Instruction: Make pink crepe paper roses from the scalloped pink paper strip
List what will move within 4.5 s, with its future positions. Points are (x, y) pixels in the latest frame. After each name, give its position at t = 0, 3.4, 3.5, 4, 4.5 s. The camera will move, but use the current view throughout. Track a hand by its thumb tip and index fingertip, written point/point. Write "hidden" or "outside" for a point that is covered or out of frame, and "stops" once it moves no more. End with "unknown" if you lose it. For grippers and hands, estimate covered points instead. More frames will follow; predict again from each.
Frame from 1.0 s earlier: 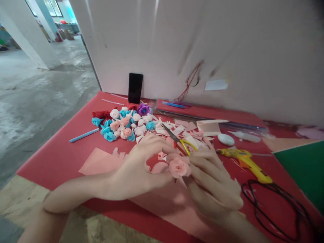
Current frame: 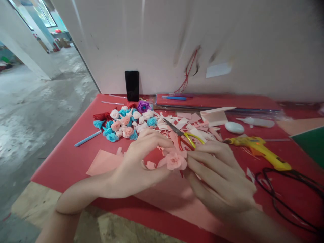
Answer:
pink crepe paper rose on a wire stem: (175, 160) (169, 164) (168, 164) (172, 159) (184, 145)
left hand: (176, 161)/(175, 159) (173, 174)/(175, 166) (174, 174)/(172, 169) (184, 169)/(179, 163) (167, 150)/(172, 134)

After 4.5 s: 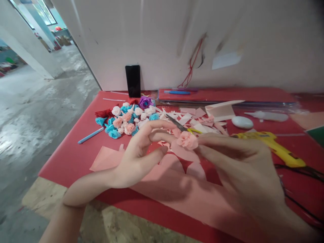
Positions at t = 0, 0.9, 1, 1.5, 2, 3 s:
pink crepe paper rose on a wire stem: (187, 141) (180, 150) (180, 149) (180, 150) (175, 149) (179, 167)
left hand: (169, 146)/(175, 130) (183, 154)/(176, 138) (183, 153)/(176, 138) (184, 159)/(176, 136) (179, 154)/(175, 133) (179, 155)/(179, 159)
right hand: (191, 144)/(192, 141) (188, 151)/(183, 157) (189, 152)/(182, 158) (188, 154)/(183, 163) (183, 156)/(184, 153) (179, 166)/(176, 163)

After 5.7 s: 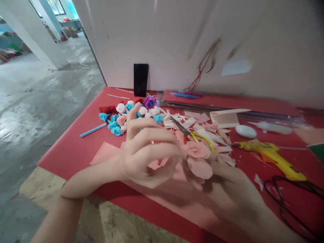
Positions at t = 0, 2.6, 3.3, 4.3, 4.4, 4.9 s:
pink crepe paper rose on a wire stem: (198, 153) (206, 153) (195, 155) (186, 165) (184, 166) (176, 172)
left hand: (177, 151)/(181, 156) (195, 158)/(193, 158) (195, 160)/(189, 159) (195, 174)/(188, 164) (194, 174)/(187, 166) (188, 181)/(181, 175)

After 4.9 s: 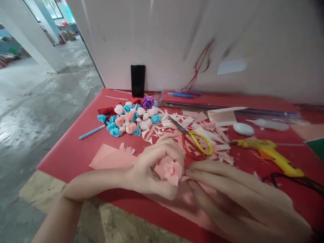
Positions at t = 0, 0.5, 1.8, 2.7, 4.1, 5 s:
pink crepe paper rose on a wire stem: (172, 171) (173, 179) (186, 156) (198, 177) (198, 199) (200, 202)
left hand: (184, 179)/(177, 174) (190, 191)/(182, 181) (186, 161)/(180, 155) (200, 181)/(188, 170) (196, 184)/(195, 188) (197, 189)/(196, 195)
right hand: (194, 176)/(177, 183) (179, 184)/(182, 201) (192, 162)/(184, 172) (195, 171)/(189, 181) (205, 184)/(190, 191) (210, 188)/(194, 195)

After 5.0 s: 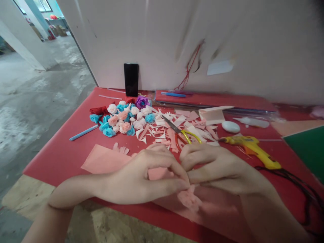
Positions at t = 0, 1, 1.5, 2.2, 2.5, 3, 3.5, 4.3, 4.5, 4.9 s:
pink crepe paper rose on a wire stem: (189, 199) (185, 197) (182, 159) (176, 145) (176, 147) (174, 151) (169, 162) (163, 173) (163, 174) (163, 176)
left hand: (187, 186)/(186, 192) (192, 191)/(188, 201) (170, 148)/(180, 148) (175, 151)/(172, 135) (180, 158)/(174, 138) (178, 160)/(177, 142) (181, 175)/(180, 148) (180, 198)/(186, 158) (180, 197)/(185, 157) (182, 199)/(182, 164)
right hand: (199, 185)/(185, 192) (184, 185)/(185, 201) (183, 163)/(180, 171) (173, 154)/(176, 167) (168, 151)/(169, 172) (169, 157)/(174, 179) (168, 175)/(175, 189) (167, 183)/(168, 182) (165, 185)/(165, 186) (165, 186)/(166, 189)

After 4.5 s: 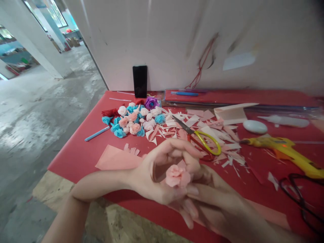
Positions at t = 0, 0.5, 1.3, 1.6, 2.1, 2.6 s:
pink crepe paper rose on a wire stem: (177, 175) (177, 178) (174, 180) (173, 179) (194, 165) (194, 165)
left hand: (197, 201)/(201, 158) (199, 203)/(198, 167) (192, 188)/(198, 180) (190, 188)/(203, 179) (193, 175)/(185, 148) (194, 175)/(185, 151)
right hand: (180, 187)/(180, 188) (180, 188)/(180, 192) (178, 192)/(175, 200) (182, 179)/(178, 200) (184, 171)/(197, 191) (191, 166)/(188, 179)

